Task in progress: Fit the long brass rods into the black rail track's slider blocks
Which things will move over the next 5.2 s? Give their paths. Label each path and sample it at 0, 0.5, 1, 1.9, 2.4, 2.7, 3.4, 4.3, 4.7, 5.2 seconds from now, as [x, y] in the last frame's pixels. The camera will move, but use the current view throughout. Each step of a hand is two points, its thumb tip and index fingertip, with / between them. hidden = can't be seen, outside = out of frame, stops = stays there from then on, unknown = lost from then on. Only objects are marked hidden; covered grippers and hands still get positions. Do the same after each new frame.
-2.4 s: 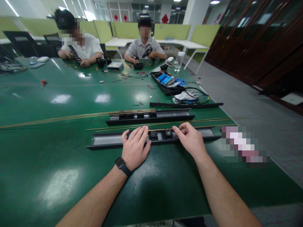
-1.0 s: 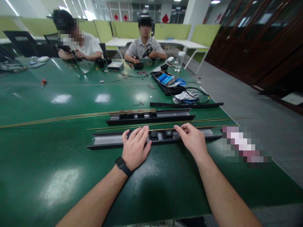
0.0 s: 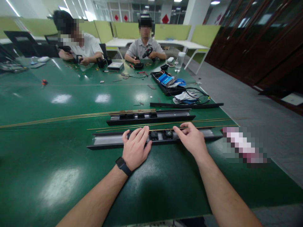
left hand: [150, 141]/[151, 127] [150, 141]/[151, 127] [151, 141]/[151, 127] [151, 141]/[152, 128] [151, 141]/[152, 129] [150, 141]/[152, 129] [150, 141]/[153, 130] [150, 141]/[153, 130] [157, 141]/[157, 130] [158, 140]/[157, 129]

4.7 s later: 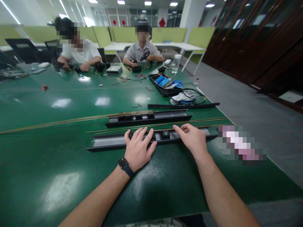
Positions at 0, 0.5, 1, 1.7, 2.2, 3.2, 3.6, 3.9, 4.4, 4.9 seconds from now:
left hand: [154, 141]/[154, 130] [155, 140]/[154, 130] [154, 139]/[154, 130] [154, 138]/[155, 129] [154, 138]/[157, 130] [154, 139]/[159, 129] stops

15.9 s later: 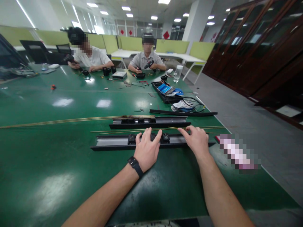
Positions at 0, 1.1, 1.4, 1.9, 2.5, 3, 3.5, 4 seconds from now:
black rail track with slider blocks: [154, 142] [154, 142] [154, 142] [154, 142] [154, 142] [154, 142] [153, 136] [153, 131]
black rail track with fitted brass rods: [150, 122] [150, 122] [150, 122] [151, 122] [151, 117] [157, 114] [164, 111] [166, 112]
left hand: [157, 143]/[161, 131] [153, 157]/[156, 150] [152, 156]/[153, 153] [153, 157]/[151, 154] [153, 155]/[150, 153] [151, 151]/[151, 148] [155, 143]/[151, 142] [155, 134]/[152, 132]
right hand: [179, 129]/[185, 131] [140, 129]/[145, 129] [144, 120]/[148, 112] [138, 129]/[142, 117] [137, 122]/[143, 114] [142, 118]/[150, 109] [150, 117]/[159, 105] [155, 118]/[165, 106]

